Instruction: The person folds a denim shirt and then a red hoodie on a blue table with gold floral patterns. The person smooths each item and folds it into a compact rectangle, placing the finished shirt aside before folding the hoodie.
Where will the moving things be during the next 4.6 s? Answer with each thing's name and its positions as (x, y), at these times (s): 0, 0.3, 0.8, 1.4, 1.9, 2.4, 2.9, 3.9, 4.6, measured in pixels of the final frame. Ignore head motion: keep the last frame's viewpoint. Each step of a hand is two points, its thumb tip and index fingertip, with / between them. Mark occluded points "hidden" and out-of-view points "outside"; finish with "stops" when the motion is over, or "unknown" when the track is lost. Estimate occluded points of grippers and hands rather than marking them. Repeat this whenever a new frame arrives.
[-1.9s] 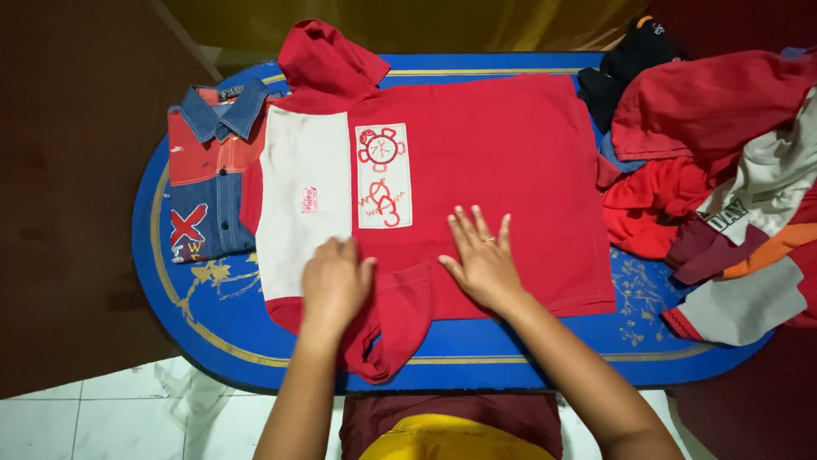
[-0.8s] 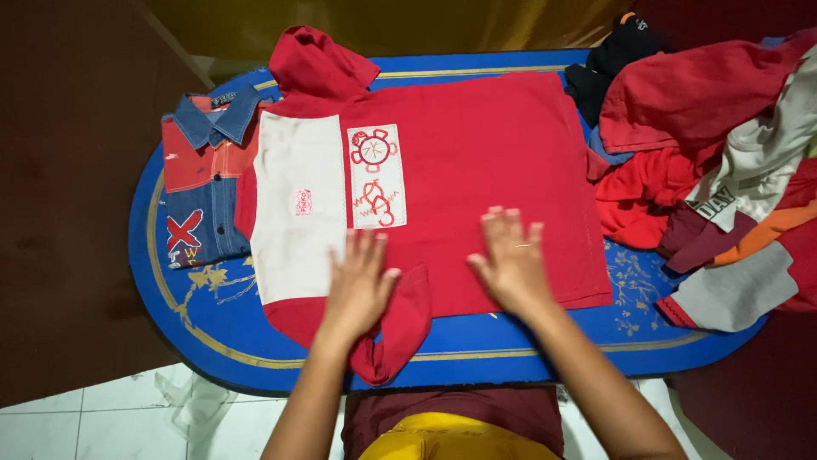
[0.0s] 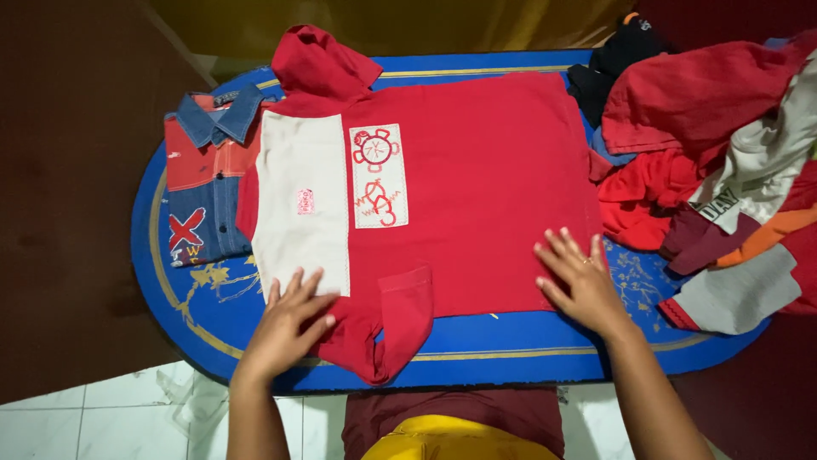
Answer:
red and white long-sleeved hoodie: (429, 190) (428, 193) (428, 193) (428, 188) (425, 172) (425, 170) (425, 168) (423, 169) (420, 162)
left hand: (336, 321)/(336, 297) (314, 370)/(329, 326) (314, 359)/(311, 351) (296, 294)/(300, 291) (269, 178)/(269, 174) (278, 165)/(273, 160) (410, 223)/(415, 199) (343, 225)/(303, 196) (369, 208)/(335, 176)
right hand: (539, 283)/(535, 250) (540, 328)/(528, 298) (561, 308)/(546, 302) (564, 269)/(556, 264) (562, 201)/(557, 190) (550, 190)/(554, 187) (446, 235)/(440, 203) (505, 206)/(524, 173) (400, 188)/(403, 182)

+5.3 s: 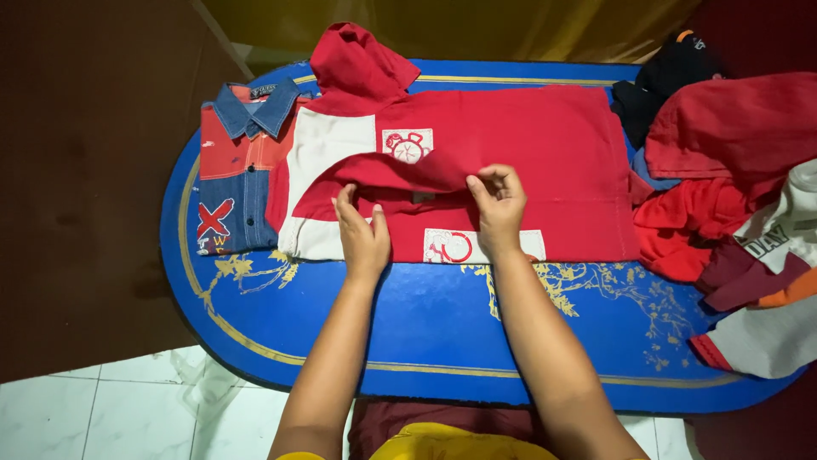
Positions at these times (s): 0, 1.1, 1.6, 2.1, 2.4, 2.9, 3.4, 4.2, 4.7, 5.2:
left hand: (379, 210)/(350, 187) (340, 205)/(331, 196) (325, 201)/(320, 215) (316, 208)/(314, 202) (345, 202)/(342, 191) (336, 203)/(333, 193) (332, 214)/(333, 195) (336, 201)/(337, 190) (400, 205)/(381, 175) (415, 205)/(407, 175)
right hand: (466, 178)/(480, 171) (508, 191)/(509, 152) (519, 180)/(525, 167) (532, 190)/(525, 165) (515, 187)/(529, 157) (506, 196)/(520, 168) (516, 210)/(514, 182) (498, 174)/(495, 165) (432, 208)/(426, 188) (431, 214)/(438, 173)

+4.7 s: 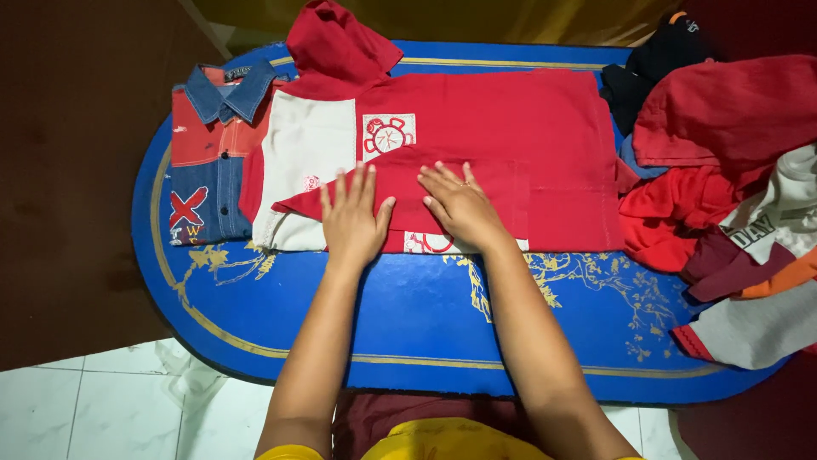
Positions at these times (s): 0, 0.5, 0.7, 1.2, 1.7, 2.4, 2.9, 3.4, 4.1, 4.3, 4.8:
left hand: (393, 198)/(373, 168) (408, 198)/(400, 168) (422, 190)/(418, 162) (427, 190)/(421, 157) (427, 187)/(423, 158) (432, 187)/(426, 159) (427, 186)/(423, 160) (402, 195)/(375, 162) (381, 216)/(365, 178) (435, 222)/(423, 182) (402, 226)/(379, 181)
right hand: (426, 201)/(419, 180) (425, 207)/(432, 165) (426, 208)/(432, 166) (439, 202)/(437, 159) (433, 197)/(437, 164) (488, 201)/(512, 168) (437, 195)/(442, 163) stops

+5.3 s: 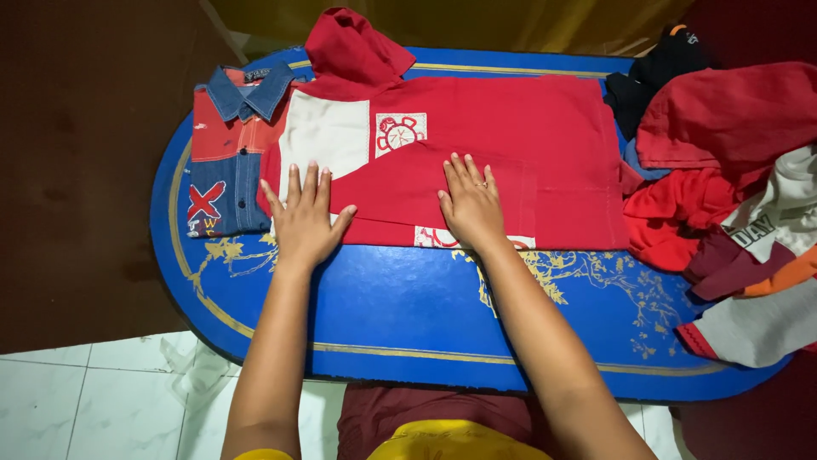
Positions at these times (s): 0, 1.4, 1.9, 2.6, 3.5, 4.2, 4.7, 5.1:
left hand: (354, 208)/(326, 172) (432, 195)/(415, 162) stops
right hand: (442, 194)/(447, 164) (466, 203)/(474, 167) (477, 198)/(493, 165) (425, 144)/(427, 140) (420, 149)/(416, 142) (434, 135)/(439, 135) (425, 139)/(430, 143) (432, 138)/(435, 132)

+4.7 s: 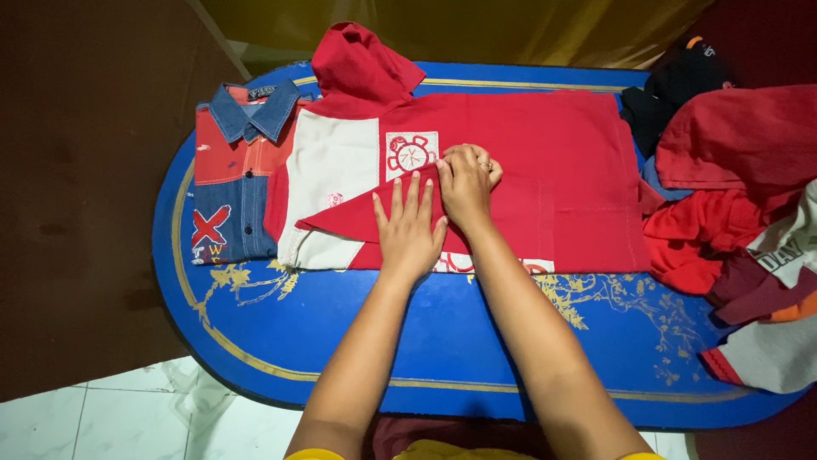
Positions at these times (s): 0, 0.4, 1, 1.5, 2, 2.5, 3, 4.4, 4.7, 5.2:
right hand: (437, 160)/(441, 164) (444, 160)/(446, 154) (436, 183)/(425, 171) (433, 194)/(429, 165) (484, 225)/(500, 190) (436, 218)/(442, 190) (459, 222)/(469, 188) (563, 232)/(582, 201) (525, 219)/(540, 182) (449, 221)/(458, 188)

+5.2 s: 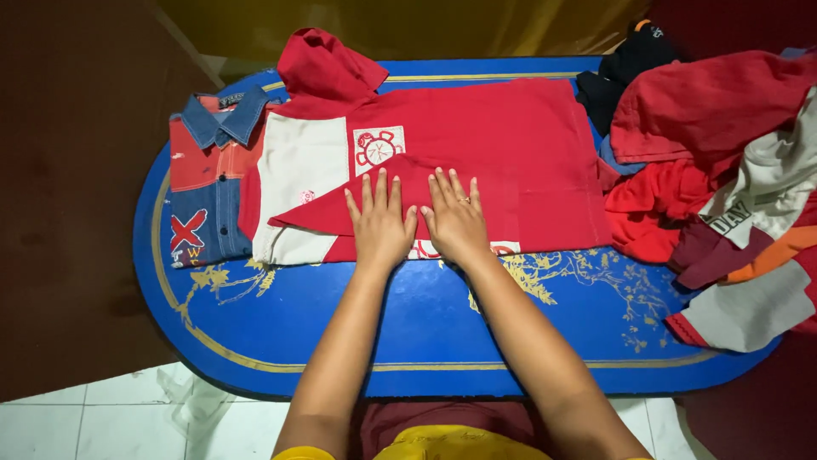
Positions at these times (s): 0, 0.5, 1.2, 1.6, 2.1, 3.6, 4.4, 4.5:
left hand: (412, 210)/(396, 181) (423, 216)/(417, 187) (372, 233)/(342, 197) (340, 240)/(308, 209) (357, 254)/(331, 221) (262, 245)/(261, 243) (287, 250)/(266, 232) (308, 245)/(292, 226)
right hand: (425, 211)/(431, 179) (428, 212)/(431, 181) (427, 212)/(431, 182) (425, 213)/(429, 182) (382, 262)/(377, 224) (387, 269)/(374, 240) stops

